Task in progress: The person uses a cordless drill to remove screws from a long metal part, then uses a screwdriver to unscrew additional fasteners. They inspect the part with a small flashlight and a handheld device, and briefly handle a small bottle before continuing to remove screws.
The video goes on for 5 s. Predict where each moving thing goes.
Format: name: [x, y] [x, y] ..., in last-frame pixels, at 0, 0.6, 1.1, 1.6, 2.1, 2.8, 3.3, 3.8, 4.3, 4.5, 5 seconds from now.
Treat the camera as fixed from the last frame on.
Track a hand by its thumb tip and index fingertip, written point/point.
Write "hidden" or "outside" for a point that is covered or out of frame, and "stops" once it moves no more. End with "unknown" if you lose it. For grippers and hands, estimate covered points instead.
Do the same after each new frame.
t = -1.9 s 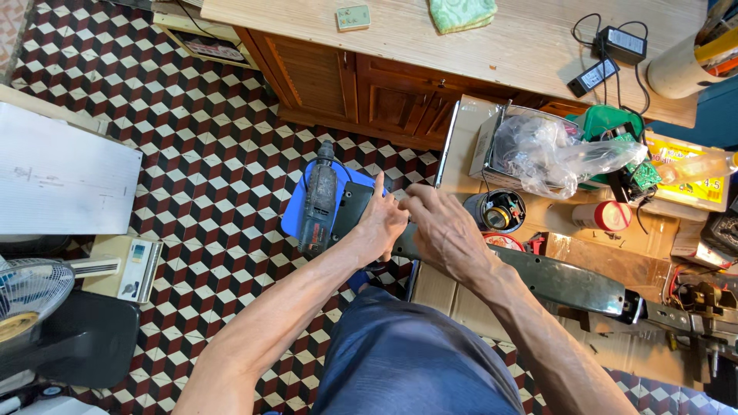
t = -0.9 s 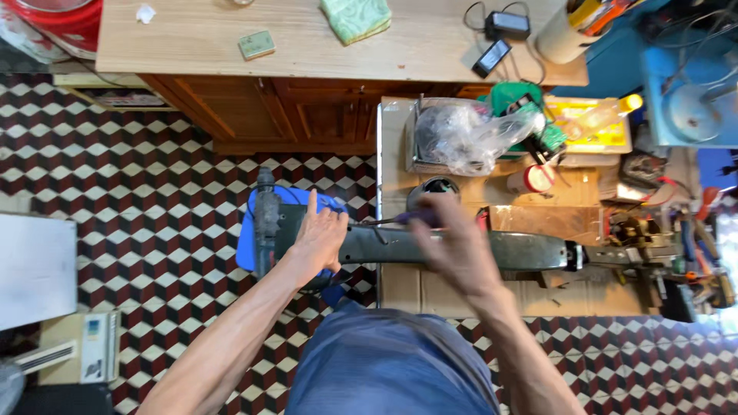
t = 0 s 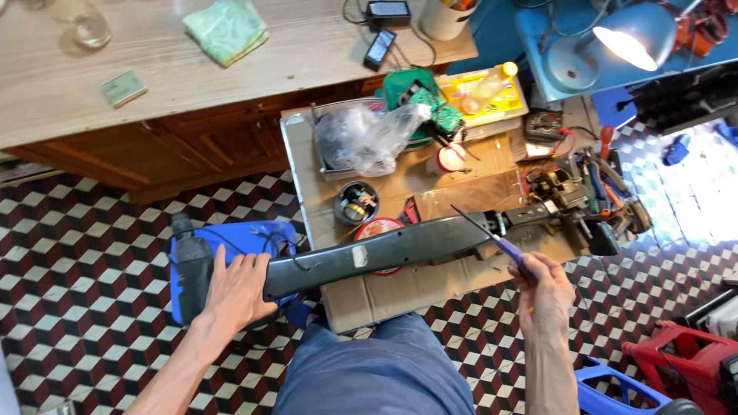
long dark green fan column: [375, 252] [364, 263] [388, 254] [387, 256] [383, 255] [393, 253] [383, 258] [380, 259] [374, 258] [367, 257] [374, 254]
purple-handled screwdriver: [499, 242] [547, 290] [535, 246] [482, 227] [443, 229] [420, 231] [417, 233] hidden hidden hidden hidden
left hand: [272, 305]/[265, 255] [395, 276]/[397, 231] [382, 274]/[382, 231] [384, 276]/[384, 235] [385, 276]/[382, 234] [385, 278]/[380, 232] [381, 278]/[378, 238] [376, 274]/[378, 239] stops
right hand: [532, 260]/[533, 254] [564, 312]/[559, 307] [567, 259]/[561, 254] [494, 234]/[496, 218] [438, 236]/[438, 221] [428, 240]/[424, 229] [422, 239]/[416, 227] [415, 235]/[420, 228] [411, 234]/[415, 221] [401, 229]/[420, 225] [408, 243]/[412, 229]

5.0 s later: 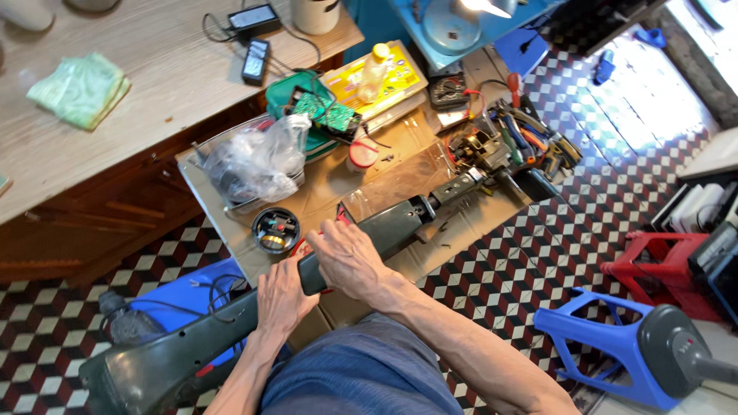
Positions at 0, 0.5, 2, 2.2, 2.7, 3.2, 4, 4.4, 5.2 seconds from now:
purple-handled screwdriver: hidden [315, 241] [419, 196] [447, 161] [415, 142] [411, 132] [423, 148] stops
black flashlight with yellow rim and white label: [276, 231] [276, 231] [276, 231] [276, 231] [276, 231] [276, 231] [276, 231] [293, 227] [376, 251]
left hand: [315, 291]/[300, 258] [309, 289]/[296, 256] [314, 288]/[300, 253] [314, 287]/[298, 254] [321, 294]/[305, 241] [327, 294]/[308, 242] [331, 291]/[311, 245] [324, 300]/[301, 256] [361, 268]/[357, 244]
right hand: [319, 261]/[318, 246] [307, 250]/[325, 238] [451, 181]/[446, 181] [466, 162]/[462, 158] [424, 164]/[420, 157] [413, 154]/[415, 144] [297, 215]/[280, 203] [306, 231]/[286, 226] [385, 265]/[381, 236]

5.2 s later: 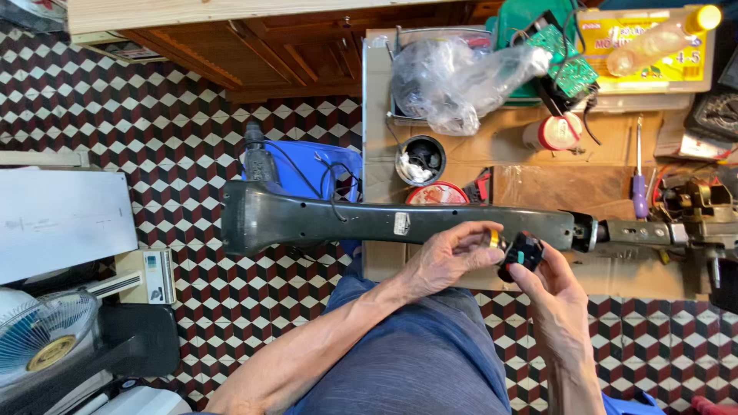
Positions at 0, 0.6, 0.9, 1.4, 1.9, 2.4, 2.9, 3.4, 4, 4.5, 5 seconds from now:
long dark green fan column: [424, 224] [417, 222] [419, 221] [413, 227] [409, 228] [406, 229] [408, 227] stops
black flashlight with yellow rim and white label: [518, 252] [514, 255] [511, 253] [509, 247] [511, 246] [517, 254] [513, 281] [490, 306] [474, 324] stops
left hand: [493, 258]/[499, 230] [428, 241]/[424, 190] [422, 250]/[427, 196] [415, 245]/[424, 202] [420, 241]/[425, 202] [420, 241]/[423, 201] [419, 242]/[424, 202] [421, 243]/[426, 200] stops
right hand: [513, 270]/[526, 236] [493, 269]/[542, 242] [485, 264]/[539, 231] [485, 262]/[542, 221] [487, 260]/[542, 224] [494, 266]/[553, 232] [490, 291]/[540, 263] [466, 317]/[520, 284] [455, 337]/[507, 304] [456, 335]/[512, 303] [459, 335]/[513, 301]

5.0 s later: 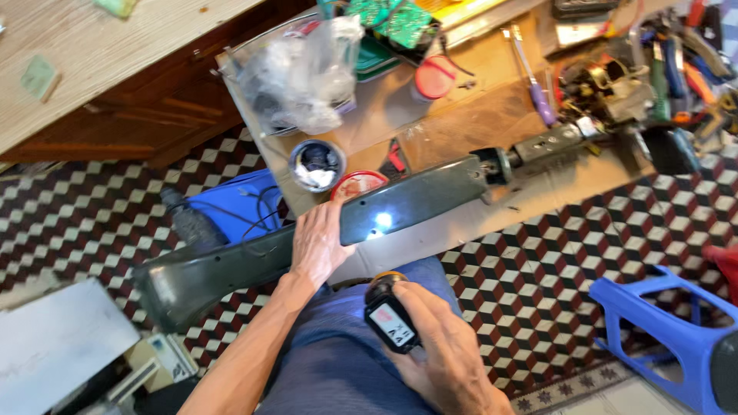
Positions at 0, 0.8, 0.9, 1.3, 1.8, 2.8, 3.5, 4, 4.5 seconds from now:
black flashlight with yellow rim and white label: [392, 314] [336, 277] [312, 289] [327, 257] [353, 240] [363, 236] [380, 232] [376, 231] [363, 238]
left hand: [357, 242]/[344, 196] [197, 296]/[153, 277] [195, 294]/[141, 275] [201, 292]/[147, 277] [308, 247]/[322, 223] [315, 232]/[323, 218] [329, 215]/[329, 210] [312, 234]/[314, 227] [315, 250]/[312, 230]
right hand: [381, 334]/[406, 287] [320, 293]/[345, 248] [301, 306]/[323, 257] [316, 275]/[336, 230] [337, 257]/[364, 213] [347, 253]/[379, 209] [363, 247]/[397, 209] [361, 247]/[393, 210] [347, 256]/[375, 216]

